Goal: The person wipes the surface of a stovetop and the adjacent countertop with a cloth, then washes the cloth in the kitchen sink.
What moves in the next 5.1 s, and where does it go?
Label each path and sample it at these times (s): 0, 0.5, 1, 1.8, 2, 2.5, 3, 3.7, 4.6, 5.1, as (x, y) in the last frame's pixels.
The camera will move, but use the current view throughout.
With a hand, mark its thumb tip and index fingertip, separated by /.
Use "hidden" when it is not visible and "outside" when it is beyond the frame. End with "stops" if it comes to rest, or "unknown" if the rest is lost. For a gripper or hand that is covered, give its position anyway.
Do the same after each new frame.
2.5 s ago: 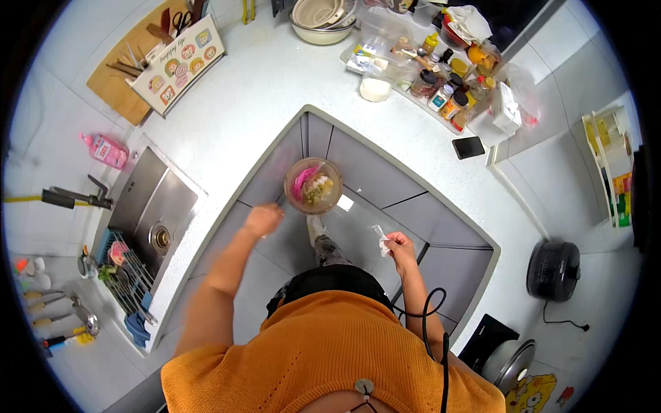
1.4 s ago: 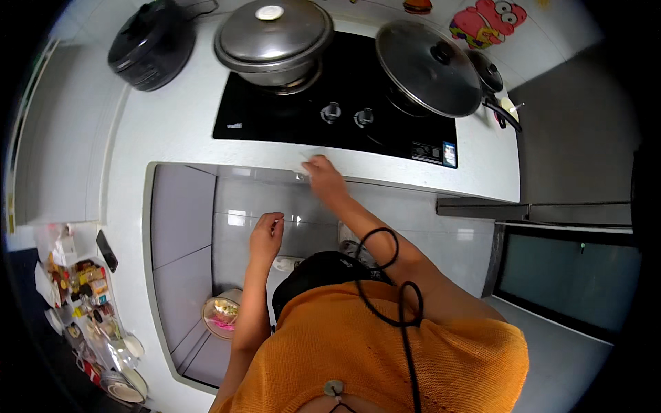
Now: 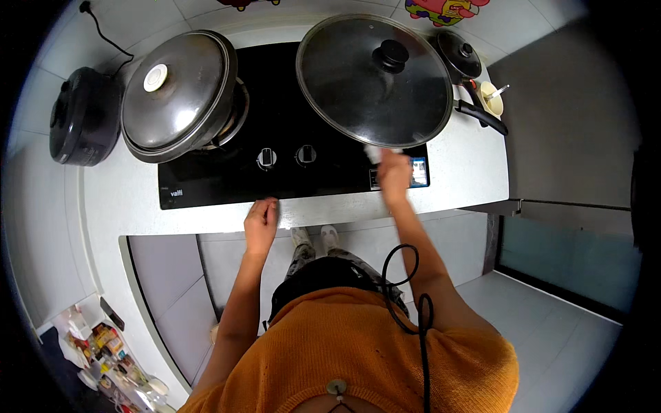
white wiping cloth: (374, 154) (348, 177) (301, 178) (247, 150) (263, 165) (387, 169) (276, 119) (303, 58) (317, 147) (398, 114)
left hand: (272, 203)/(273, 201) (253, 205)/(254, 201) (224, 203)/(225, 199) (216, 212)/(218, 206) (223, 208)/(224, 202) (240, 188)/(240, 184) (242, 174)/(243, 171) (238, 164)/(240, 161) (278, 209)/(280, 205) (367, 200)/(367, 197)
right hand: (378, 164)/(376, 156) (347, 192)/(341, 185) (311, 191)/(299, 184) (250, 165)/(251, 153) (275, 183)/(271, 169) (392, 185)/(390, 178) (295, 141)/(275, 128) (290, 70)/(301, 59) (329, 154)/(326, 142) (403, 122)/(402, 111)

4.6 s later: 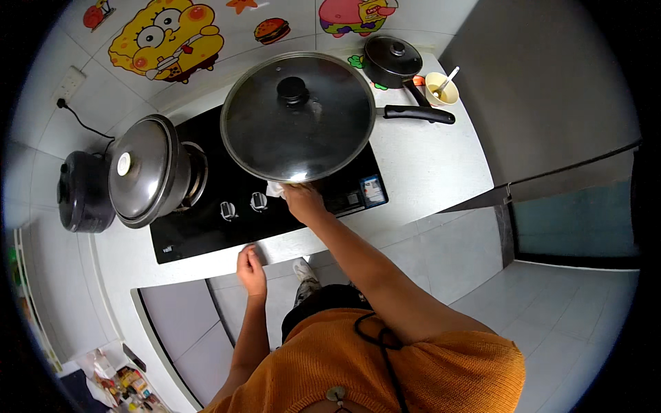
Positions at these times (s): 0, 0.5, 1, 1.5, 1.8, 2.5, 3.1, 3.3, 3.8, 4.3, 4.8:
white wiping cloth: (276, 189) (349, 136) (360, 186) (298, 197) (290, 225) (306, 251) (370, 201) (277, 216) (356, 153) (354, 143) (361, 165)
left hand: (250, 251)/(253, 247) (326, 229)/(327, 226) (303, 249)/(303, 245) (297, 273)/(297, 268) (293, 274)/(294, 268) (269, 276)/(271, 272) (264, 274)/(267, 269) (258, 274)/(260, 269) (277, 252)/(278, 248) (319, 220)/(320, 218) (355, 189)/(355, 190)
right hand: (288, 194)/(284, 182) (356, 143)/(353, 132) (377, 196)/(368, 194) (314, 202)/(301, 201) (317, 226)/(301, 234) (322, 258)/(310, 253) (386, 208)/(371, 204) (297, 220)/(279, 219) (358, 166)/(345, 154) (359, 160)/(345, 152) (378, 179)/(366, 181)

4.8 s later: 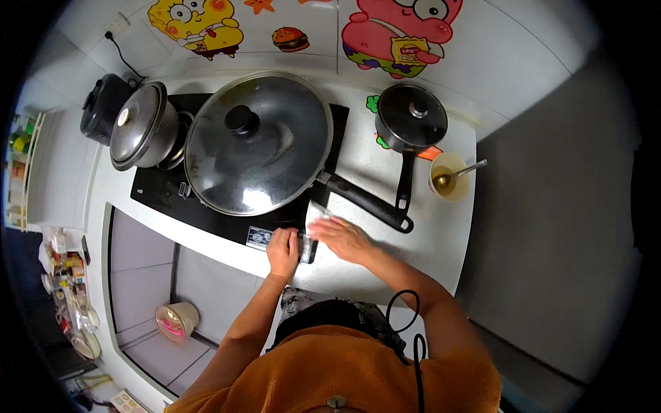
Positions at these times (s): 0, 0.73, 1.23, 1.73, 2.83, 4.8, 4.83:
white wiping cloth: (317, 214) (333, 110) (350, 143) (396, 157) (466, 209) (401, 294) (417, 297)
left hand: (293, 233)/(294, 234) (296, 241)/(297, 241) (299, 236)/(298, 237) (300, 233)/(300, 234) (298, 228)/(297, 229) (256, 274)/(260, 274) (258, 275)/(262, 275)
right hand: (325, 236)/(313, 230) (328, 129)/(327, 115) (340, 167)/(341, 151) (386, 172)/(390, 160) (450, 213)/(461, 202) (386, 298)/(395, 289) (400, 300)/(411, 291)

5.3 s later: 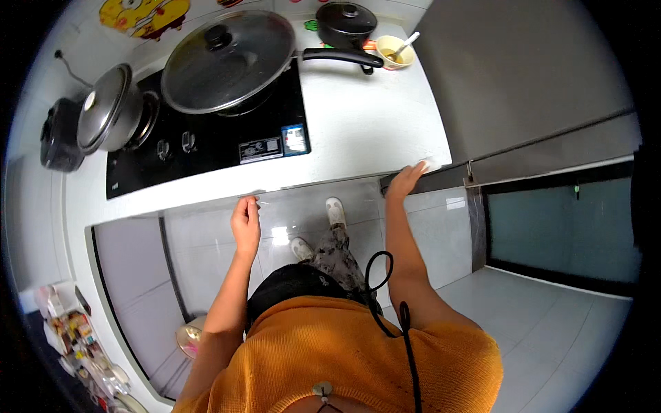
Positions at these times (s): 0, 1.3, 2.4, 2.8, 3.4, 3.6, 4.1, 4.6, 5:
white wiping cloth: (427, 165) (238, 180) (394, 91) (394, 92) (388, 93) (394, 84) (405, 83) (411, 81) (397, 50)
left hand: (252, 200)/(257, 201) (227, 217)/(233, 216) (296, 139)/(298, 144) (313, 123)/(315, 129) (318, 125)/(320, 130) (314, 132)/(315, 138) (328, 130)/(327, 134) (376, 107)/(373, 106) (378, 94)/(376, 90)
right hand: (408, 166)/(420, 162) (251, 198)/(236, 194) (378, 102)/(382, 92) (396, 102)/(387, 91) (390, 110)/(380, 98) (393, 98)/(383, 86) (407, 95)/(397, 85) (408, 96)/(402, 84) (400, 60)/(390, 51)

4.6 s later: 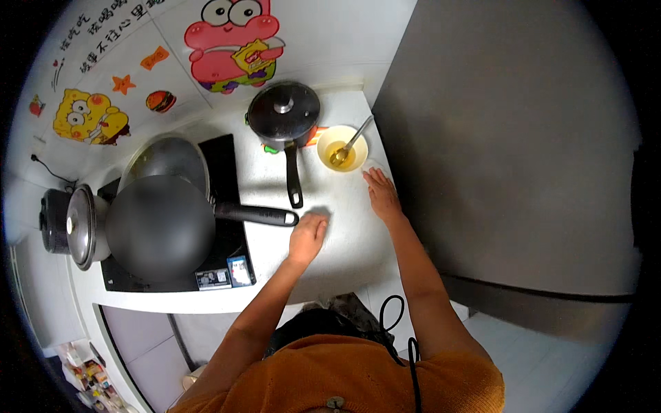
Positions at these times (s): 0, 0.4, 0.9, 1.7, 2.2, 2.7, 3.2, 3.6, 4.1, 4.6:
white wiping cloth: (374, 167) (361, 121) (340, 114) (316, 184) (250, 205) (305, 271) (359, 271) (259, 282) (237, 287) (236, 382)
left hand: (323, 222)/(322, 219) (328, 201)/(326, 196) (320, 199)/(316, 191) (276, 250)/(272, 243) (251, 278)/(248, 273) (255, 292)/(253, 287) (259, 288)/(258, 285) (227, 300)/(228, 296) (233, 366)/(233, 362) outside
right hand: (371, 187)/(364, 172) (365, 134)/(352, 124) (347, 126)/(330, 122) (313, 198)/(307, 183) (262, 220)/(247, 208) (321, 290)/(304, 281) (359, 282)/(353, 268) (276, 287)/(259, 292) (252, 288)/(250, 289) (229, 363)/(229, 361)

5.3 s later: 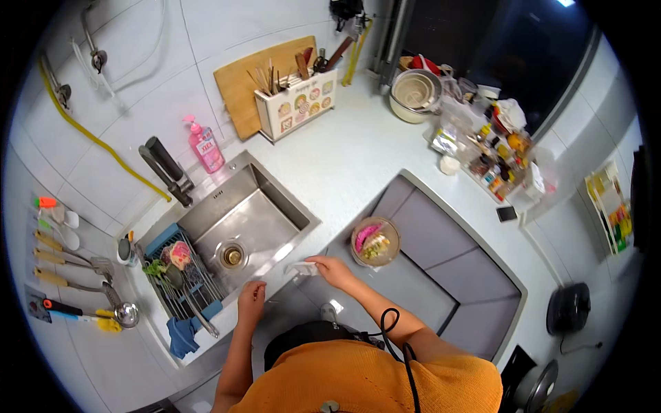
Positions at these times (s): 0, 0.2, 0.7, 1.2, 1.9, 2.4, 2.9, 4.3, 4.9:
white wiping cloth: (302, 268) (309, 246) (272, 229) (340, 209) (408, 189) (397, 193) (390, 188) (378, 180) (371, 197)
left hand: (261, 287)/(262, 284) (249, 258)/(249, 255) (258, 233)/(254, 220) (343, 217)/(340, 201) (400, 185)/(399, 182) (388, 190)/(387, 187) (383, 188)/(379, 184) (371, 178)/(368, 174) (363, 194)/(361, 191)
right hand: (317, 265)/(307, 259) (316, 240)/(308, 236) (292, 225)/(288, 214) (342, 208)/(348, 198) (433, 187)/(428, 184) (431, 159)/(429, 156) (426, 121)/(423, 115) (431, 107)/(433, 106) (408, 118)/(407, 114)

